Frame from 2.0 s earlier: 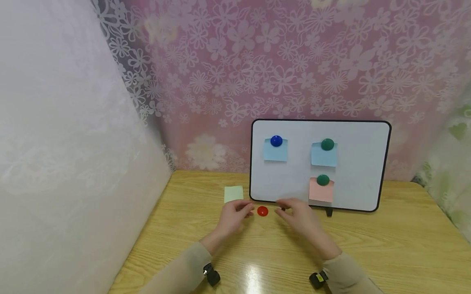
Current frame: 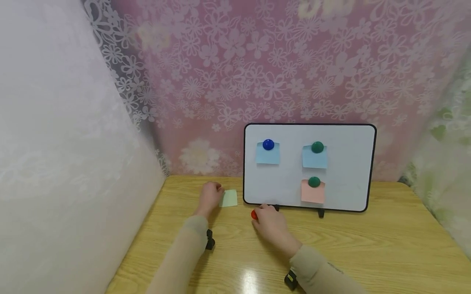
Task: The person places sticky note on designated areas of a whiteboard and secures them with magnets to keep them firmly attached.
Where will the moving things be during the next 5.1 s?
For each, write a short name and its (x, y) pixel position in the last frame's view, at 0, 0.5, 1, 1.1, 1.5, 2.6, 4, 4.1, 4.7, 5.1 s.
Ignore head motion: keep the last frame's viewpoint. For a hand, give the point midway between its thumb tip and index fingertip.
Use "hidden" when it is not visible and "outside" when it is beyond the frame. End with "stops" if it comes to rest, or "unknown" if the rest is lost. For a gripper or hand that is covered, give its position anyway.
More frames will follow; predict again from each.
light green sticky note: (229, 198) (229, 198) (229, 198) (229, 198) (228, 198) (226, 202) (229, 201) (230, 202) (238, 207) (245, 211)
red round magnet: (255, 215) (255, 215) (254, 216) (254, 216) (255, 217) (257, 218) (269, 212) (271, 212) (280, 213) (288, 215)
left hand: (227, 189) (228, 190) (229, 191) (229, 191) (228, 192) (225, 194) (226, 192) (228, 192) (238, 197) (245, 200)
right hand: (259, 219) (260, 218) (259, 218) (259, 219) (259, 219) (260, 220) (273, 214) (274, 213) (284, 215) (291, 217)

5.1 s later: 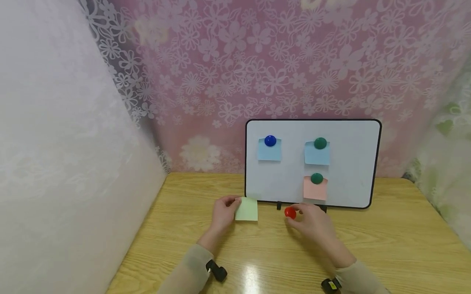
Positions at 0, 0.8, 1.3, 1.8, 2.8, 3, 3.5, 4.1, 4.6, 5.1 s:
light green sticky note: (247, 209) (262, 209) (270, 208) (271, 206) (269, 197) (269, 196) (269, 193) stops
red round magnet: (290, 212) (290, 211) (287, 206) (283, 202) (276, 191) (275, 190) (275, 186) (272, 184) stops
left hand: (246, 197) (261, 198) (268, 195) (271, 193) (270, 186) (270, 185) (270, 182) stops
right hand: (293, 214) (294, 212) (290, 208) (287, 204) (279, 192) (279, 191) (278, 187) (276, 185) stops

